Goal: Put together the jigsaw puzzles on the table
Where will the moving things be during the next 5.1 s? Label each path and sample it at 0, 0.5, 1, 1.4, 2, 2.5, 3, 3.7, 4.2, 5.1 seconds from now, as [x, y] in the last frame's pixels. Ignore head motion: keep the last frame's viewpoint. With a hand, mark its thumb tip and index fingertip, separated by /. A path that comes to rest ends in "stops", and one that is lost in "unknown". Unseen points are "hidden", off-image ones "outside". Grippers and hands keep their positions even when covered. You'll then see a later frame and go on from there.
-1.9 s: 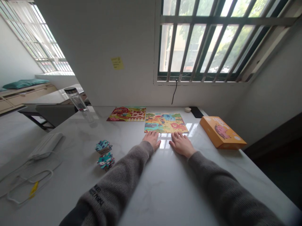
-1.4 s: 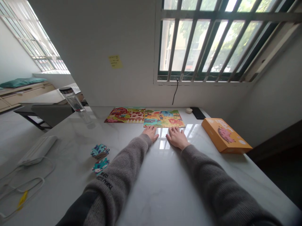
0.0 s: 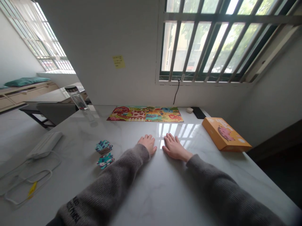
stack of teal puzzle pieces: [106, 161] [106, 161] [107, 161] [109, 161] [142, 154] [162, 153] [161, 152] [160, 152] [157, 150] [173, 139]
left hand: [156, 147]/[154, 142] [153, 161]/[154, 151] [122, 160]/[121, 151] [109, 169]/[104, 164] [141, 161]/[140, 154] [159, 159]/[160, 153] [153, 160]/[154, 153] [154, 160]/[155, 153] [145, 144]/[144, 142] [152, 155]/[154, 149]
right hand: [163, 146]/[164, 138] [158, 159]/[157, 148] [159, 159]/[157, 149] [160, 159]/[157, 149] [161, 160]/[158, 150] [163, 154]/[162, 148] [165, 160]/[162, 143] [161, 159]/[158, 144] [156, 160]/[151, 155] [176, 147]/[172, 147]

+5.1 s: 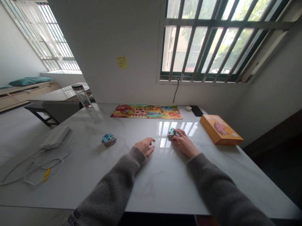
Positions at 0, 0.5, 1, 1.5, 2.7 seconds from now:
left hand: [153, 147]/[155, 142] [155, 147]/[157, 143] [170, 139]/[171, 130] [170, 139]/[171, 132] [171, 134]/[173, 131]
right hand: [175, 140]/[172, 141] [179, 137]/[180, 132] [183, 137]/[183, 137] [175, 134]/[172, 132] [171, 138]/[172, 126]

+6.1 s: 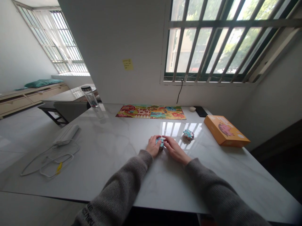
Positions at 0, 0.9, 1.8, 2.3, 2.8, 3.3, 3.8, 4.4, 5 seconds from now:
light blue puzzle piece: hidden hidden hidden hidden hidden hidden hidden [163, 141] [157, 146]
left hand: [160, 140]/[161, 137] [158, 148]/[157, 140] [158, 150]/[160, 137] [161, 148]/[161, 139] [163, 148]/[164, 139] [161, 146]/[161, 137] [160, 151]/[163, 140] [158, 143]/[160, 139] [158, 150]/[156, 141]
right hand: [164, 142]/[161, 137] [161, 147]/[158, 140] [164, 149]/[160, 136] [164, 145]/[162, 138] [166, 142]/[165, 142] [173, 135]/[169, 132] [169, 141]/[167, 136] [168, 140]/[165, 134] [169, 140]/[167, 141]

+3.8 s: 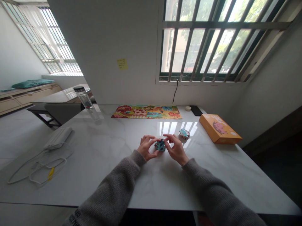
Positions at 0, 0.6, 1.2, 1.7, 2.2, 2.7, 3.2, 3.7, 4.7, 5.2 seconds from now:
light blue puzzle piece: hidden [159, 142] [154, 146] [148, 157] [148, 157] [149, 155] [149, 155] [147, 161] [148, 152] [148, 155]
blue patterned puzzle piece: hidden hidden hidden [160, 141] [160, 141] [159, 151] [156, 167] [158, 165] [159, 163] [161, 164]
left hand: [156, 151]/[160, 140] [154, 143]/[156, 140] [154, 150]/[153, 141] [147, 164]/[146, 154] [146, 162]/[146, 153] [147, 159]/[147, 151] [148, 159]/[146, 151] [143, 165]/[147, 159] [143, 155]/[147, 148] [144, 159]/[147, 152]
right hand: [165, 141]/[163, 136] [164, 140]/[161, 135] [165, 141]/[163, 141] [163, 146]/[160, 142] [163, 146]/[161, 137] [160, 159]/[159, 151] [159, 173]/[156, 168] [162, 169]/[158, 165] [165, 168]/[158, 161] [166, 169]/[160, 164]

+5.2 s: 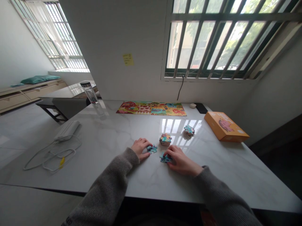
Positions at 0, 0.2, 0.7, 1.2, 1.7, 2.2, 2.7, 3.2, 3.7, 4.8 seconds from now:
light blue puzzle piece: [152, 149] [153, 151] [155, 158] [153, 156] [153, 157] [153, 157] [154, 156] [152, 155] [152, 155] [154, 157]
blue patterned puzzle piece: [166, 158] [167, 159] [166, 158] [166, 157] [165, 157] [165, 157] [166, 157] [177, 152] hidden [180, 149]
left hand: [149, 154]/[152, 147] [149, 156]/[152, 147] [151, 164]/[156, 152] [152, 163]/[150, 153] [149, 162]/[148, 151] [151, 163]/[150, 153] [148, 155]/[154, 148] [154, 162]/[154, 151] [154, 158]/[154, 147] [164, 142]/[164, 132]
right hand: [171, 163]/[165, 158] [171, 163]/[165, 158] [171, 162]/[165, 158] [170, 162]/[165, 158] [170, 162]/[165, 158] [170, 162]/[165, 158] [169, 161]/[165, 157] [181, 157]/[175, 145] [175, 142]/[171, 140] [172, 137]/[173, 135]

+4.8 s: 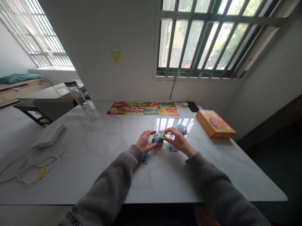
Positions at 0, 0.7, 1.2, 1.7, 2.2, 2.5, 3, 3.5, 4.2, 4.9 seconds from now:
orange and teal puzzle piece: [159, 136] [169, 142] hidden hidden hidden hidden hidden hidden hidden hidden
teal puzzle piece: hidden [160, 138] [169, 140] [168, 142] hidden hidden hidden hidden hidden hidden
purple and blue puzzle piece: hidden hidden hidden [160, 137] [169, 139] [168, 141] hidden hidden hidden hidden
pale blue puzzle piece: hidden hidden hidden hidden [158, 138] [160, 137] [171, 137] stops
yellow and teal puzzle piece: hidden hidden hidden hidden hidden hidden [158, 138] [159, 138] [161, 140] [158, 160]
left hand: [156, 143]/[156, 133] [161, 144]/[158, 140] [156, 143]/[157, 140] [158, 143]/[158, 140] [155, 143]/[157, 138] [155, 143]/[156, 139] [155, 144]/[157, 136] [155, 143]/[156, 140] [157, 146]/[157, 142] [146, 157]/[148, 153]
right hand: [164, 137]/[165, 135] [162, 144]/[161, 140] [171, 143]/[172, 141] [163, 144]/[161, 139] [170, 141]/[171, 139] [166, 141]/[164, 138] [169, 137]/[169, 135] [167, 140]/[164, 136] [164, 138]/[162, 134] [158, 155]/[154, 154]

